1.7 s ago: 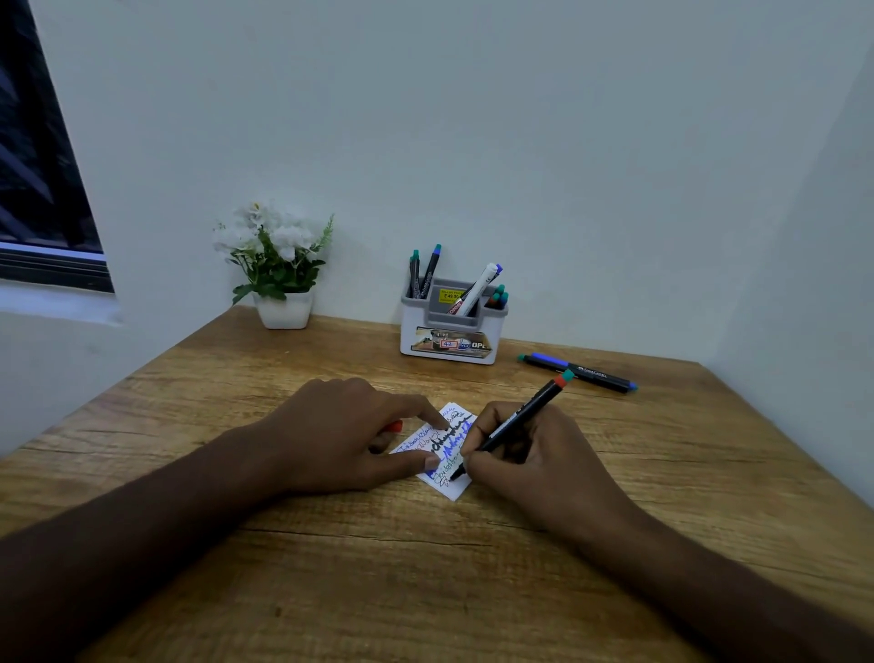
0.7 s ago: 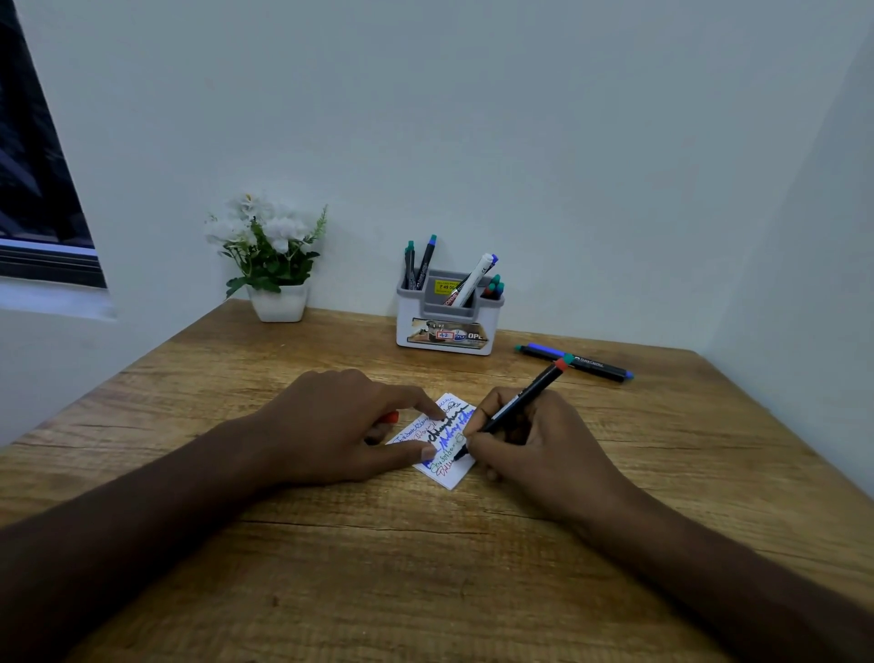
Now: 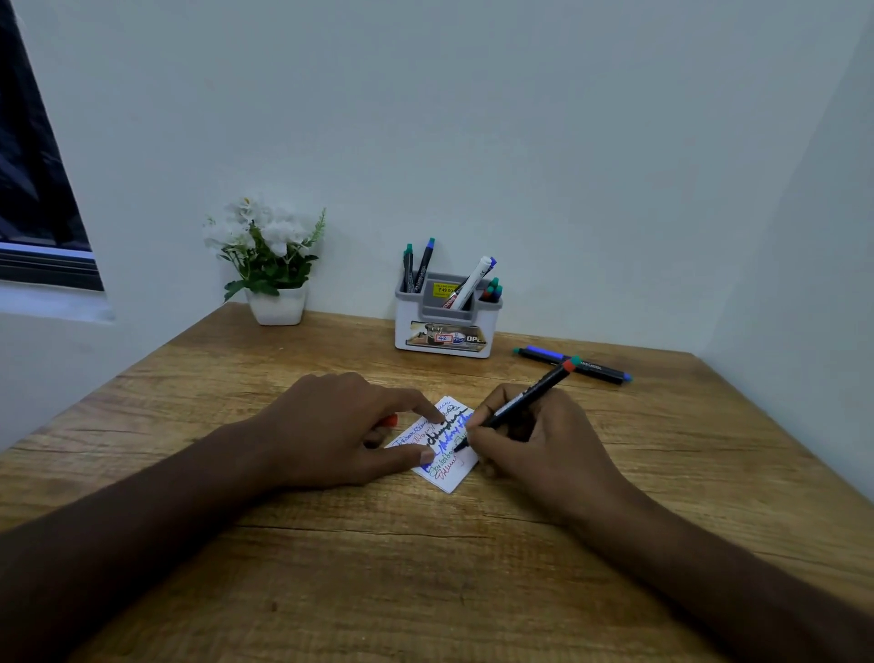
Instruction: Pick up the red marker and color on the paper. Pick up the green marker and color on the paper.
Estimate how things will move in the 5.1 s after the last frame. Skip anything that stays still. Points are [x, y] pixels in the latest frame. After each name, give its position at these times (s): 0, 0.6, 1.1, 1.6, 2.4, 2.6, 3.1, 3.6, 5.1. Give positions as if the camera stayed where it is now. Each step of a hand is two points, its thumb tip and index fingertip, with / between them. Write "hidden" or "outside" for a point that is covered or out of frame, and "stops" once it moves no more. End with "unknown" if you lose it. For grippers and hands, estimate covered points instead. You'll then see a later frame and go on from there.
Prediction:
black marker with red band: [519, 402] [500, 401] [494, 398] [463, 422] [428, 303] [406, 214] [412, 263] stops
black marker with green end: [582, 369] [582, 369] [582, 369] [582, 369] [582, 369] [582, 369] [582, 369] [540, 351] [520, 354]
small scribbled paper: [440, 443] [440, 443] [440, 443] [440, 443] [440, 443] [440, 443] [440, 443] [471, 448] [470, 453]
red marker cap: [389, 421] [392, 412] [394, 413] [399, 419] [401, 305] [401, 280] hidden hidden hidden
black marker cap: [530, 354] [530, 354] [530, 354] [530, 354] [530, 354] [530, 354] [530, 354] [528, 352] [488, 402]
left hand: [434, 446]/[447, 406] [440, 457]/[451, 361] [444, 455]/[452, 354] [448, 458]/[463, 359] [431, 331]/[427, 352] [418, 226]/[426, 248] [416, 269]/[401, 257] [469, 439]/[480, 408] [499, 410]/[499, 408]
right hand: [472, 431]/[473, 433] [468, 409]/[467, 401] [466, 406]/[464, 395] [442, 424]/[435, 409] [437, 422]/[456, 404] [436, 425]/[446, 413] [439, 425]/[445, 421] [543, 371]/[534, 353] [510, 344]/[466, 342]

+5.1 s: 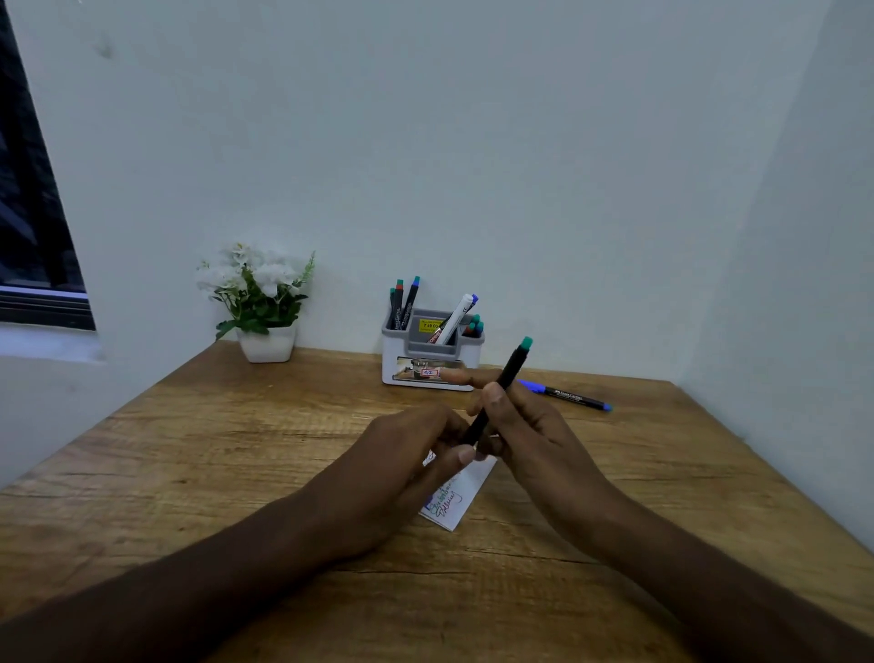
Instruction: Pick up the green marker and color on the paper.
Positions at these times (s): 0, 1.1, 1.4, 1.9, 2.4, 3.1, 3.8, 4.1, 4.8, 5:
black marker with green end: [498, 390] [511, 389] [511, 422] [497, 420] [502, 415] [505, 411] [503, 409] [506, 406] [517, 402] [519, 403]
small scribbled paper: [451, 488] [440, 477] stops
left hand: [477, 445]/[479, 442] [456, 494]/[453, 435] [456, 514]/[454, 440] stops
right hand: [486, 381]/[445, 380] [507, 374]/[463, 379] [470, 440]/[476, 436] [460, 430]/[457, 459] [459, 426]/[461, 452] [465, 423]/[464, 451] [466, 421]/[467, 446] [470, 419]/[469, 441] [480, 413]/[478, 438] [482, 412]/[479, 436]

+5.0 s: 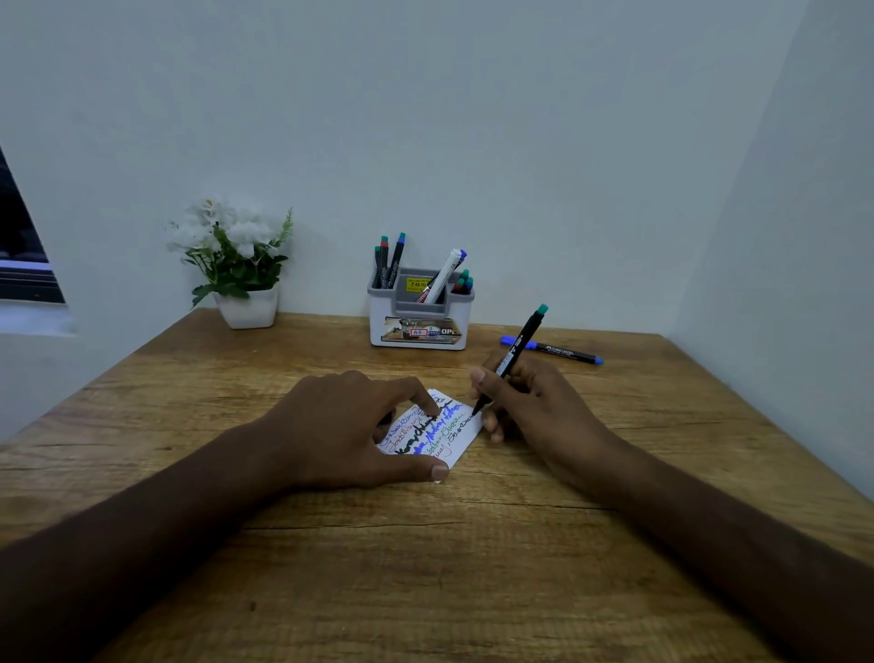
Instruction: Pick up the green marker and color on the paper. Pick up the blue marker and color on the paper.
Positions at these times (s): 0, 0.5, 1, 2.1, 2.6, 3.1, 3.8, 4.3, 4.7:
black marker with green end: [511, 358] [534, 343] [491, 383] [453, 400] [425, 374] [392, 200] [395, 235] [397, 260] [397, 260]
small scribbled paper: [430, 433] [430, 433] [430, 433] [430, 433] [430, 433] [430, 433] [430, 433] [451, 430] [421, 413]
black marker cap: hidden hidden [386, 401] [407, 407] [386, 385] hidden hidden hidden hidden
left hand: [449, 468]/[444, 403] [452, 466]/[446, 400] [455, 471]/[440, 346] [465, 473]/[456, 348] [421, 398]/[416, 387] [410, 196]/[412, 210] [426, 223]/[404, 203] [442, 417]/[449, 381] [466, 436]/[467, 394]
right hand: [473, 367]/[472, 392] [498, 346]/[489, 369] [478, 376]/[457, 380] [420, 398]/[420, 396] [414, 412]/[436, 369] [417, 417]/[424, 398] [421, 416]/[421, 404] [479, 369]/[480, 362] [532, 354]/[542, 353]

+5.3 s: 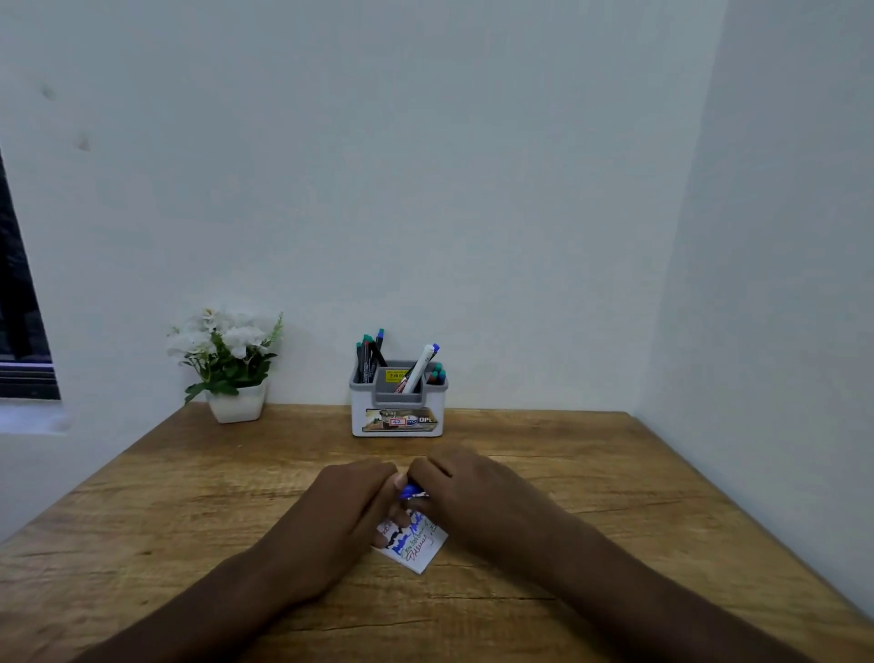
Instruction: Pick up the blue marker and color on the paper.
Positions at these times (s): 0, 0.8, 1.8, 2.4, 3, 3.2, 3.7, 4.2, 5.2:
black marker with blue end: [423, 493] [481, 409] [442, 471] [437, 478] [445, 469] [446, 469] [450, 469] [452, 469] [464, 455]
blue marker cap: [408, 491] [385, 465] [382, 463] [383, 463] [384, 461] [384, 461] [386, 461] [385, 461] [395, 467]
left hand: [405, 472]/[404, 510] [399, 510]/[396, 493] [401, 515]/[385, 484] [399, 513]/[388, 476] [397, 513]/[386, 481] [398, 513]/[392, 477] [398, 512]/[391, 465] [399, 512]/[392, 473] [399, 513]/[396, 480]
right hand: [406, 502]/[408, 480] [496, 418]/[471, 425] [407, 506]/[411, 503] [408, 520]/[409, 521] [416, 505]/[417, 509] [416, 504]/[418, 507] [422, 503]/[423, 504] [425, 497]/[422, 499] [435, 482]/[434, 486]

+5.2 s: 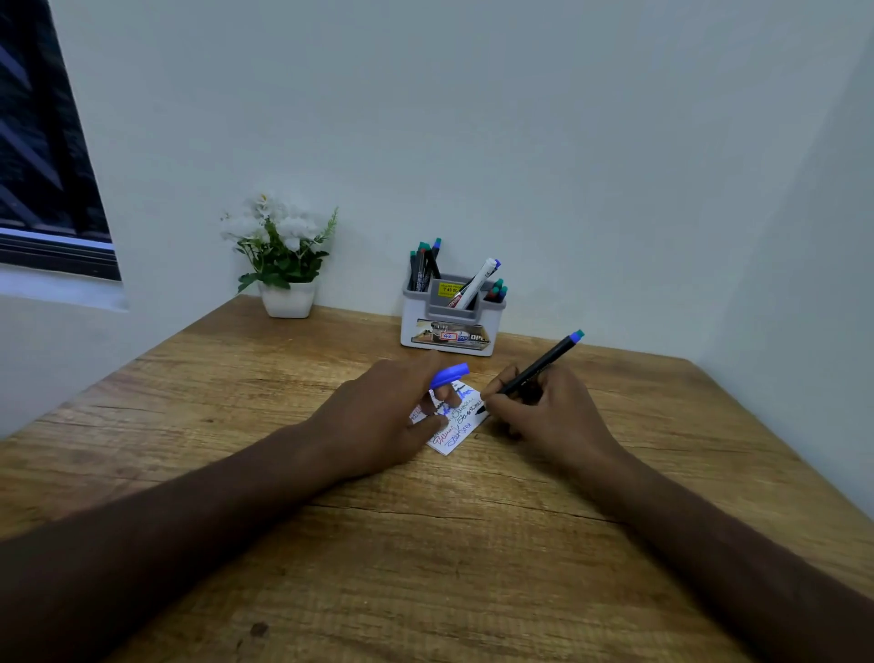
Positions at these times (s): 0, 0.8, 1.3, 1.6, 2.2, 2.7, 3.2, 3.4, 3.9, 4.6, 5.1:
black marker with blue end: [531, 370] [529, 372] [530, 371] [534, 371] [562, 362] [539, 363] [520, 365] [500, 370] [495, 367] [515, 254] [494, 283]
small scribbled paper: [452, 414] [452, 414] [452, 414] [452, 414] [452, 414] [452, 414] [452, 414] [452, 414] [452, 414] [472, 417] [472, 416]
blue marker cap: [449, 376] [451, 381] [451, 382] [450, 381] [460, 382] [460, 379] [463, 381] [460, 381] [450, 382] [492, 285] hidden
left hand: [450, 420]/[451, 388] [449, 422]/[445, 396] [450, 422]/[446, 396] [450, 422]/[448, 394] [461, 382]/[453, 410] [456, 376]/[453, 410] [458, 382]/[450, 413] [457, 383]/[446, 408] [463, 389]/[462, 400] [444, 413]/[468, 400] [447, 420]/[458, 387]
right hand: [489, 396]/[488, 399] [488, 397]/[488, 403] [488, 399]/[489, 401] [492, 394]/[491, 397] [513, 376]/[513, 367] [514, 360]/[511, 364] [501, 365]/[489, 365] [519, 345]/[475, 364] [508, 345]/[488, 354] [528, 234]/[525, 245] [539, 263]/[537, 262]

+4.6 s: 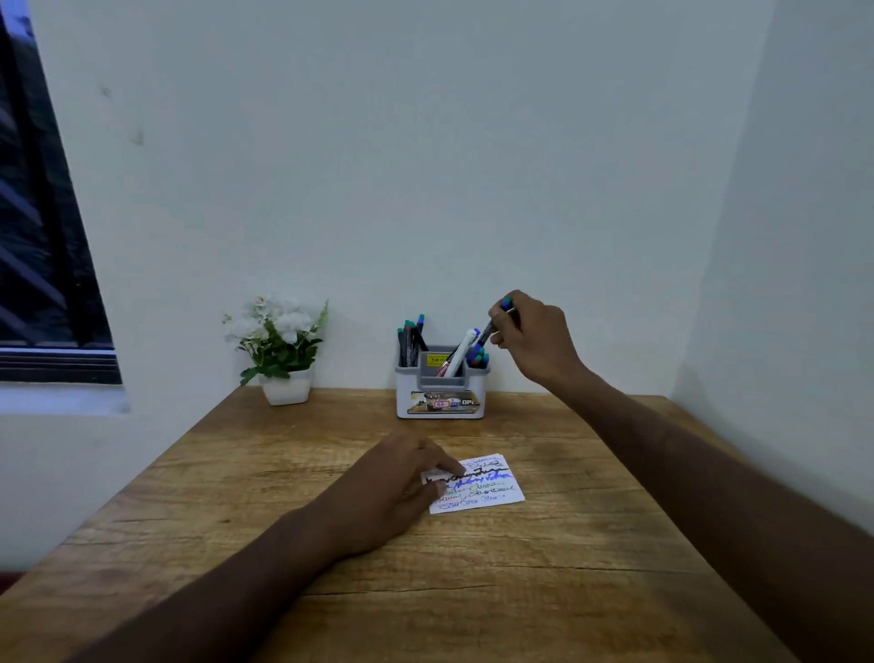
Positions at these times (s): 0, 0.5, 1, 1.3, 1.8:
black marker with blue end: [492, 325] [476, 351] stops
left hand: [447, 483]/[467, 467] [450, 489]/[457, 456] [448, 497]/[449, 469] [448, 497]/[446, 464] [438, 495]/[441, 455]
right hand: [500, 308]/[499, 316] [513, 333]/[512, 331] [497, 489]/[493, 447] [492, 485]/[499, 444] [488, 489]/[496, 443]

